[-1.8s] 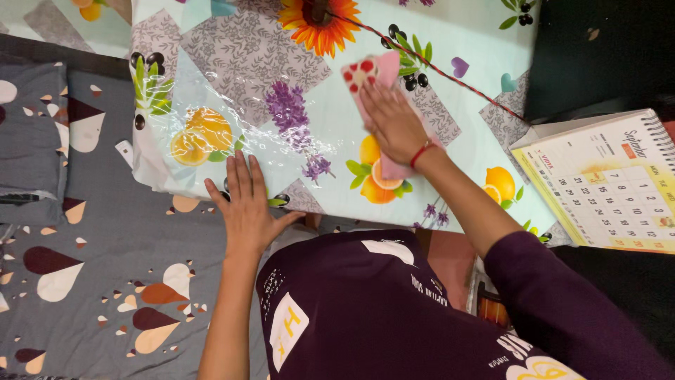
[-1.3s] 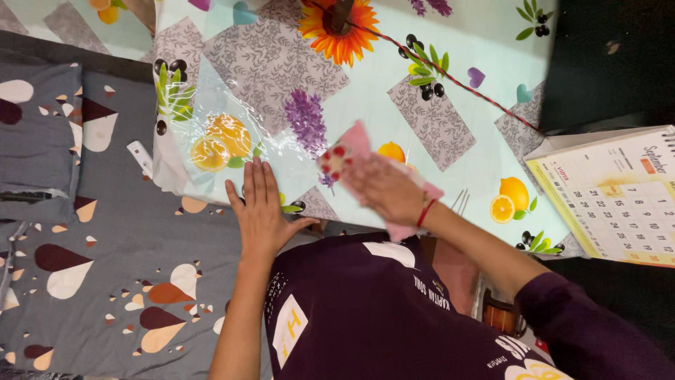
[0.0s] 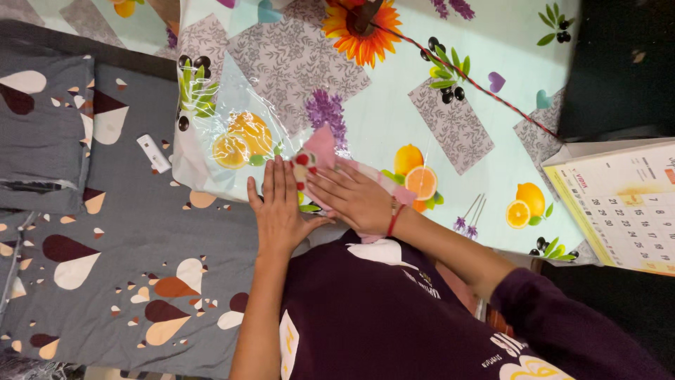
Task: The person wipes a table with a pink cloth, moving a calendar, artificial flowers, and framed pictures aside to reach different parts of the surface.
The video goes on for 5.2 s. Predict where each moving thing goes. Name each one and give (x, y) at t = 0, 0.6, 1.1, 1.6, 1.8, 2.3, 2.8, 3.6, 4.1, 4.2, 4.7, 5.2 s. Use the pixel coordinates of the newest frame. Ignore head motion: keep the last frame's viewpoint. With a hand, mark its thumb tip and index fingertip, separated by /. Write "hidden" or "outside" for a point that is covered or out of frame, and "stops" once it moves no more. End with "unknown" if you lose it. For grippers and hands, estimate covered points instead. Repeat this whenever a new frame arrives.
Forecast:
pink cloth with red flower patch: (340, 177) (323, 152) (329, 109) (331, 109) (331, 108) (331, 111) (384, 124) (347, 82) (345, 120) (338, 81) (318, 154) (267, 154)
left hand: (335, 222)/(285, 162) (333, 224)/(285, 164) (335, 224)/(285, 164) (334, 223)/(286, 167) (334, 223)/(285, 166) (334, 223)/(285, 168) (334, 226)/(285, 167) (314, 212)/(252, 177) (219, 173)/(184, 171) (221, 175)/(189, 171) (217, 182)/(202, 162) (219, 190)/(203, 166)
right hand: (330, 206)/(311, 178) (307, 180)/(293, 149) (308, 128)/(298, 95) (306, 131)/(297, 96) (306, 131)/(297, 96) (305, 135)/(297, 100) (364, 140)/(355, 109) (325, 102)/(315, 69) (335, 140)/(314, 116) (326, 100)/(311, 69) (315, 184)/(292, 159) (265, 189)/(238, 162)

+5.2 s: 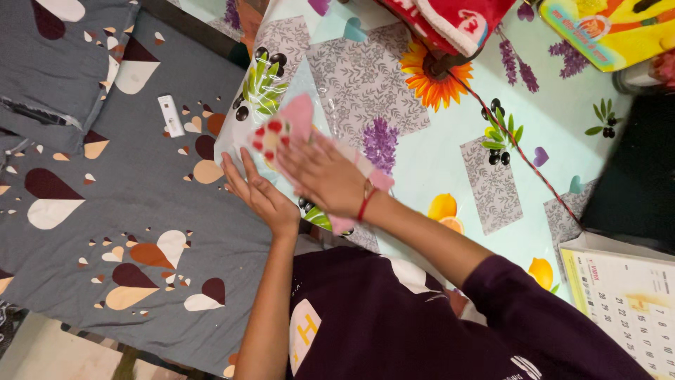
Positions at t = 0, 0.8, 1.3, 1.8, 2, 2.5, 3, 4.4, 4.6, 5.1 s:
pink cloth with red flower patch: (310, 156) (314, 156) (305, 112) (304, 102) (306, 147) (302, 89) (312, 143) (334, 126) (327, 48) (361, 141)
left hand: (255, 179)/(243, 148) (257, 175)/(245, 146) (261, 176)/(246, 149) (265, 183)/(246, 151) (267, 186)/(248, 151) (268, 184)/(250, 150) (266, 187)/(253, 152) (267, 178)/(258, 146) stops
right hand: (297, 190)/(280, 155) (298, 184)/(282, 149) (286, 137)/(272, 101) (283, 127)/(273, 90) (290, 175)/(272, 141) (281, 116)/(272, 78) (297, 170)/(281, 136) (308, 152)/(302, 111) (301, 67)/(304, 25) (333, 168)/(333, 124)

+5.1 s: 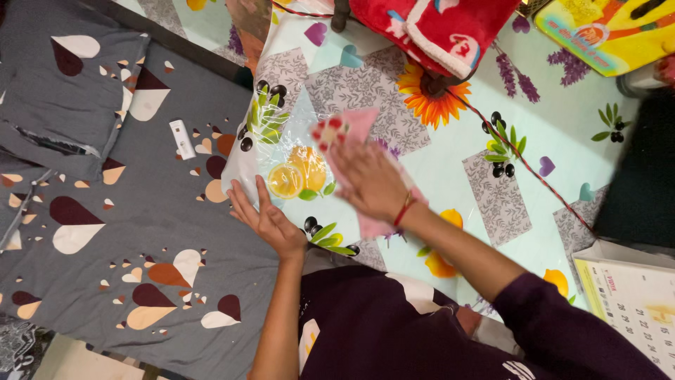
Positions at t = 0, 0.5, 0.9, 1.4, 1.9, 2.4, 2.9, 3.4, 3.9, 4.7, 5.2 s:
pink cloth with red flower patch: (361, 165) (347, 205) (387, 107) (375, 189) (384, 234) (414, 203) (450, 175) (438, 202) (429, 254) (459, 232) (463, 269)
left hand: (269, 207)/(261, 177) (267, 208)/(259, 177) (267, 209)/(258, 179) (265, 211)/(257, 178) (265, 213)/(253, 179) (334, 200)/(320, 173) (394, 215)/(387, 176) (395, 212)/(391, 175) (398, 210)/(396, 177) (407, 223)/(412, 185) (410, 223)/(413, 186)
right hand: (335, 192)/(332, 149) (326, 247)/(316, 203) (357, 121)/(368, 81) (352, 223)/(348, 179) (361, 266)/(358, 220) (383, 227)/(393, 183) (418, 178)/(439, 145) (407, 209)/(428, 174) (390, 274)/(412, 233) (428, 232)/(450, 200) (426, 276)/(450, 242)

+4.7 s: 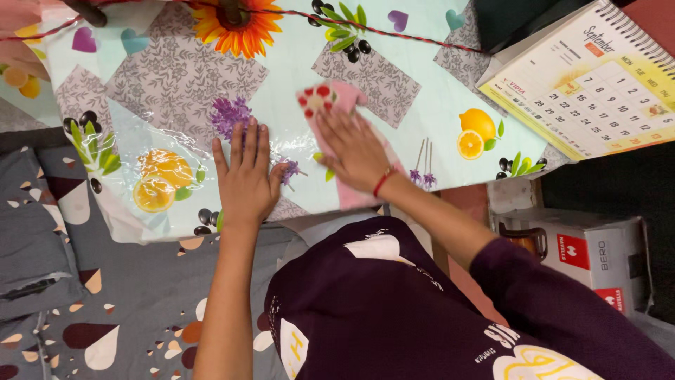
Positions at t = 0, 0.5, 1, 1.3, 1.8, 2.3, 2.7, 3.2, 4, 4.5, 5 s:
pink cloth with red flower patch: (346, 137) (370, 168) (374, 109) (384, 165) (396, 115) (413, 85) (413, 148) (433, 141) (484, 149) (510, 199) (485, 161)
left hand: (285, 163)/(263, 126) (289, 161)/(266, 126) (305, 154)/(279, 117) (364, 136)/(350, 95) (362, 137)/(356, 101) (372, 157)/(367, 114) (373, 158)/(368, 114) (388, 159)/(394, 117) (407, 166)/(414, 134) (408, 168)/(416, 140) (412, 170)/(413, 147)
right hand: (317, 157)/(318, 114) (340, 197)/(342, 151) (344, 129)/(355, 87) (355, 192)/(363, 152) (368, 128)/(378, 92) (384, 84)/(395, 53) (390, 152)/(399, 121) (406, 151)/(418, 121) (466, 153)/(473, 126) (522, 193)/(532, 183) (466, 178)/(484, 152)

